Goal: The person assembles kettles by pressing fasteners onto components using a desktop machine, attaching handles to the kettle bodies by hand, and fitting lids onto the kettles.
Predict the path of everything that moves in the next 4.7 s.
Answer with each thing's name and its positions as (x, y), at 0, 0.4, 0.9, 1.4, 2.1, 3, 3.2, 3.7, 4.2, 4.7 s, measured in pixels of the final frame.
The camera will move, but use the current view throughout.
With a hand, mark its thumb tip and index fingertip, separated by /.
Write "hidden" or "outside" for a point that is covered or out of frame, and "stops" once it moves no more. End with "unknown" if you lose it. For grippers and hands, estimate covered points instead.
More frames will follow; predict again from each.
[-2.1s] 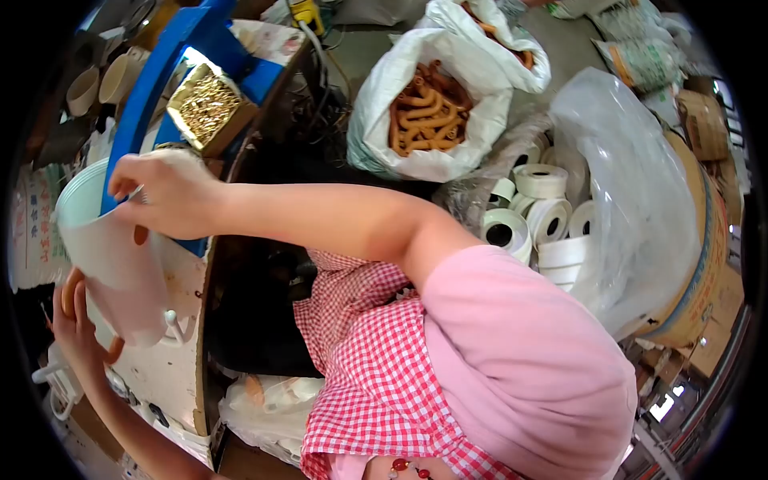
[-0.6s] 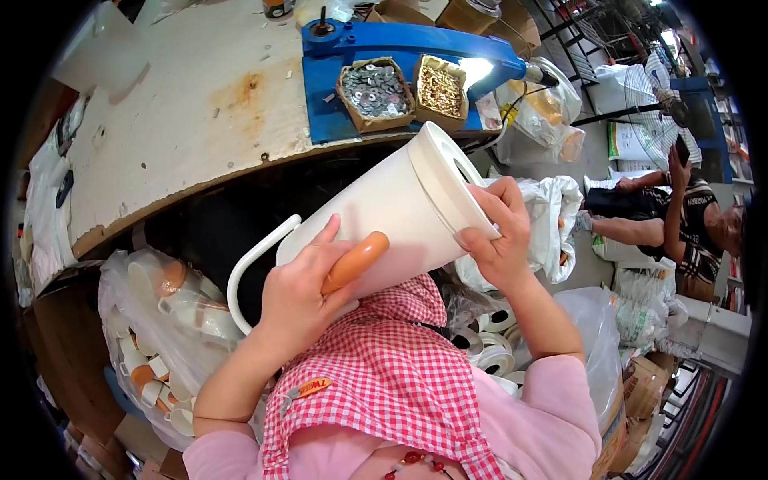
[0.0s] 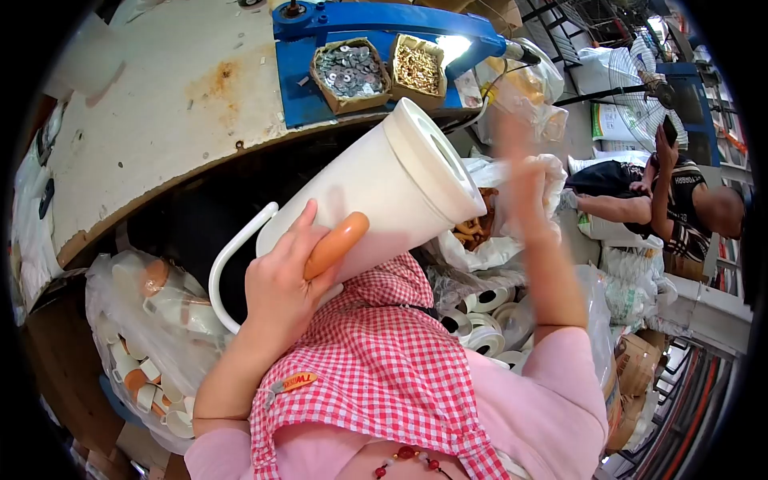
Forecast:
white kettle with orange handle: (360, 198) (334, 223) (28, 198) (39, 160) stops
white kettle body: (86, 60) (86, 60) (86, 60) (86, 60) (86, 60) (86, 60) (86, 60) (106, 98) (291, 268) (301, 272)
round white screw-on lid: (437, 158) (430, 183) (72, 196) hidden hidden hidden hidden hidden hidden hidden
left hand: (337, 263)/(327, 232) (329, 283)/(324, 249) (63, 201)/(59, 195) (61, 191)/(63, 186) outside unknown
right hand: (477, 189)/(449, 122) (489, 114)/(423, 109) (382, 166)/(358, 179) (321, 190)/(321, 190) (290, 252)/(286, 236) (322, 195)/(322, 188) (317, 198)/(317, 193) (261, 179)/(246, 173) (335, 192)/(316, 206) (407, 164)/(406, 177)

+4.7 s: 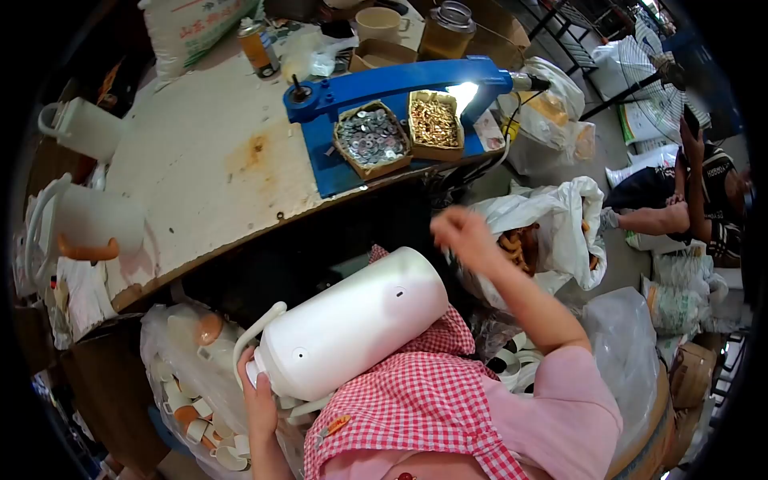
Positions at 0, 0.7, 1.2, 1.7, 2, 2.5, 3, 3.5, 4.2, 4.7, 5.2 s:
white kettle body: (350, 324) (353, 317) (356, 311) (357, 314) (358, 316) (358, 315) (355, 312) (334, 304) (307, 125) (370, 111) (374, 114)
small brass rivet: hidden (422, 120) (294, 78) (290, 75) (290, 75) (290, 75) (290, 75) (290, 75) hidden hidden hidden
small metal washer: hidden hidden hidden hidden hidden (369, 136) (287, 65) (284, 72) hidden hidden hidden
left hand: (259, 371)/(253, 349) (243, 332)/(240, 316) (243, 331)/(237, 315) (243, 328)/(242, 312) (240, 324)/(240, 309) (239, 327)/(240, 309) (240, 327)/(239, 310) (210, 334)/(213, 323) (155, 143)/(175, 140) (227, 107)/(242, 106) (236, 111)/(251, 112)
right hand: (433, 223)/(436, 235) (428, 119)/(430, 118) (299, 69)/(296, 68) (297, 85)/(298, 74) (365, 140)/(362, 136) (375, 141)/(375, 137) (305, 72)/(303, 66) (304, 73)/(304, 72) (379, 57)/(386, 48) (448, 61)/(451, 52) (443, 63)/(444, 56)

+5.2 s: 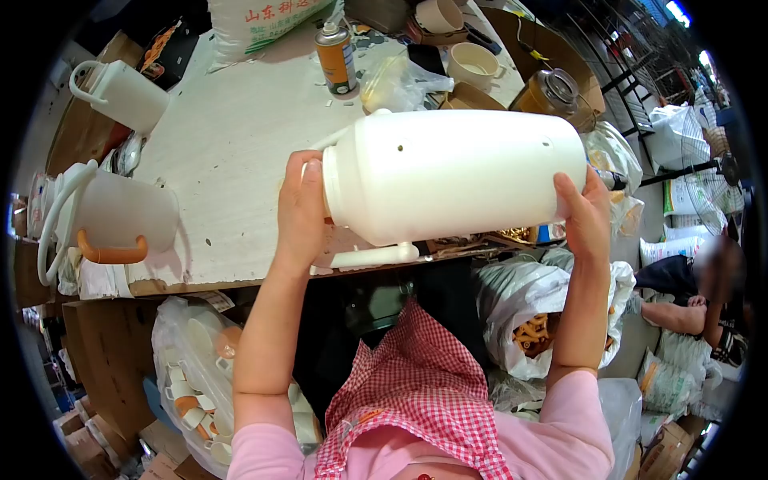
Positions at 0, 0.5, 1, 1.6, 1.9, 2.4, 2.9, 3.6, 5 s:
white kettle body: (454, 174) (478, 183) (447, 158) (492, 180) (447, 198) (423, 203) (427, 198) (433, 195) (308, 253)
orange curved handle: hidden hidden hidden (586, 333) (544, 229) (477, 192) (414, 138) (418, 135) (264, 232)
left hand: (314, 162)/(330, 160) (416, 155)/(413, 117) (403, 140)/(386, 107) (418, 169)/(416, 124) (429, 178)/(400, 129) (415, 174)/(388, 135) (424, 181)/(395, 136) (431, 184)/(402, 144) (233, 270)/(212, 268)
right hand: (558, 174)/(555, 156) (576, 294)/(566, 303) (519, 318)/(522, 314) (588, 324)/(590, 314) (463, 148)/(480, 152) (399, 113)/(427, 132) (379, 144)/(413, 121) (378, 135)/(416, 124) (510, 206)/(514, 206)

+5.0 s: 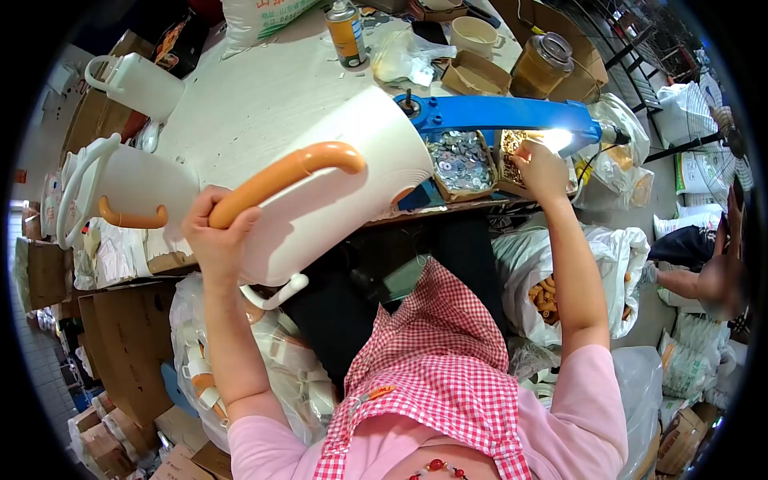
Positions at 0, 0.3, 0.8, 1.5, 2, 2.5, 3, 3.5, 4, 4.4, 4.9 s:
white kettle body: (326, 190) (333, 186) (333, 185) (330, 183) (320, 181) (310, 179) (305, 168) (364, 113) (378, 107) (384, 113) (380, 120)
orange curved handle: (286, 172) (301, 209) (305, 207) (297, 201) (268, 204) (266, 199) (260, 181) (284, 62) (314, 51) (318, 47) (326, 52)
small brass rivet: hidden (524, 156) (415, 91) (413, 96) (414, 90) (414, 90) hidden hidden hidden hidden hidden
small metal washer: hidden hidden hidden hidden (443, 163) (409, 77) (404, 85) hidden hidden hidden hidden
left hand: (255, 208)/(235, 206) (278, 233)/(248, 223) (281, 234)/(250, 222) (269, 231)/(241, 218) (239, 237)/(218, 228) (240, 232)/(217, 229) (227, 215)/(206, 213) (266, 94)/(241, 107) (293, 73)/(269, 89) (288, 67)/(273, 86) (298, 68)/(282, 88)
right hand: (517, 156)/(520, 157) (523, 156)/(525, 155) (421, 83)/(415, 78) (415, 98)/(407, 87) (447, 164)/(449, 159) (425, 83)/(422, 75) (387, 137)/(398, 126) (440, 128)/(434, 107) (450, 115)/(441, 104) (455, 112)/(444, 104) (452, 109)/(440, 106)

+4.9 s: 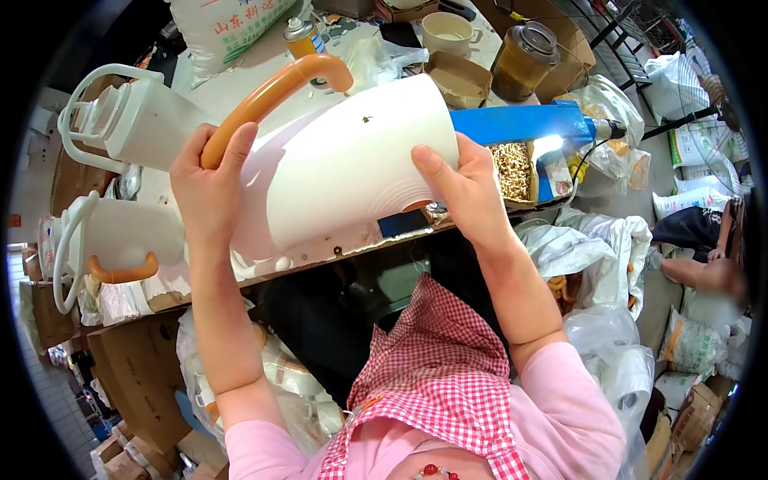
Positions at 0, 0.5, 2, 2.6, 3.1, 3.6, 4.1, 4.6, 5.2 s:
white kettle body: (338, 166) (315, 165) (282, 182) (217, 237) (404, 289) (373, 276) (426, 307) (442, 319) (436, 320)
orange curved handle: (270, 94) (284, 79) (263, 111) (134, 260) (348, 355) (319, 354) (372, 365) (398, 377) (427, 376)
round white screw-on lid: hidden hidden hidden hidden (604, 384) (487, 306) (489, 322) (527, 307) (484, 277)
left hand: (241, 121)/(231, 142) (342, 72)/(318, 81) (339, 106)/(334, 103) (191, 222)/(195, 203) (395, 360)/(384, 353) (358, 366)/(341, 330) (392, 388)/(378, 351) (402, 389)/(396, 359) (434, 391)/(419, 357)
right hand: (418, 144)/(407, 134) (421, 139)/(411, 133) (415, 155)/(421, 151) (521, 345)/(523, 349) (603, 379)/(606, 372) (514, 306)/(518, 296) (470, 351)/(470, 324) (529, 365)/(541, 312) (482, 299)/(493, 276)

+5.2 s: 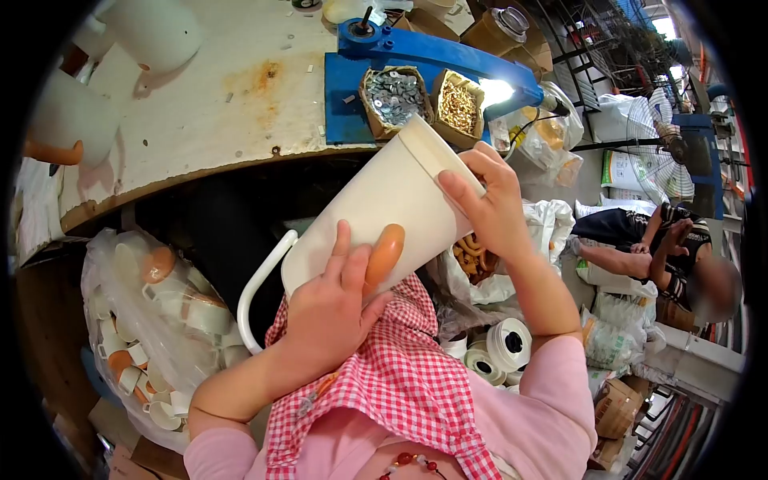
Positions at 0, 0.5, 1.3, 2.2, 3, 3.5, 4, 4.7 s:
white kettle body: (378, 222) (340, 219) (59, 135) stops
white kettle body: (154, 30) (154, 30) (154, 30) (255, 239) (315, 239) (325, 234) (330, 231) (323, 250)
orange curved handle: (379, 262) (237, 278) (50, 159) stops
round white screw-on lid: (444, 162) (431, 143) hidden hidden hidden hidden hidden hidden
small brass rivet: hidden hidden hidden hidden (435, 103) (426, 39) (365, 29) (366, 19)
left hand: (377, 299)/(364, 249) (255, 308)/(223, 251) (104, 135)/(101, 96) (110, 285)/(123, 274) (256, 214)/(235, 172) (251, 217)/(236, 175) (245, 215)/(227, 174) (216, 208)/(218, 182)
right hand: (442, 181)/(451, 167) (538, 147)/(481, 115) (414, 186)/(398, 187) (388, 211)/(369, 210) (454, 105)/(452, 104) (447, 36)/(444, 29) (372, 6)/(368, 5) (390, 104)/(389, 100)

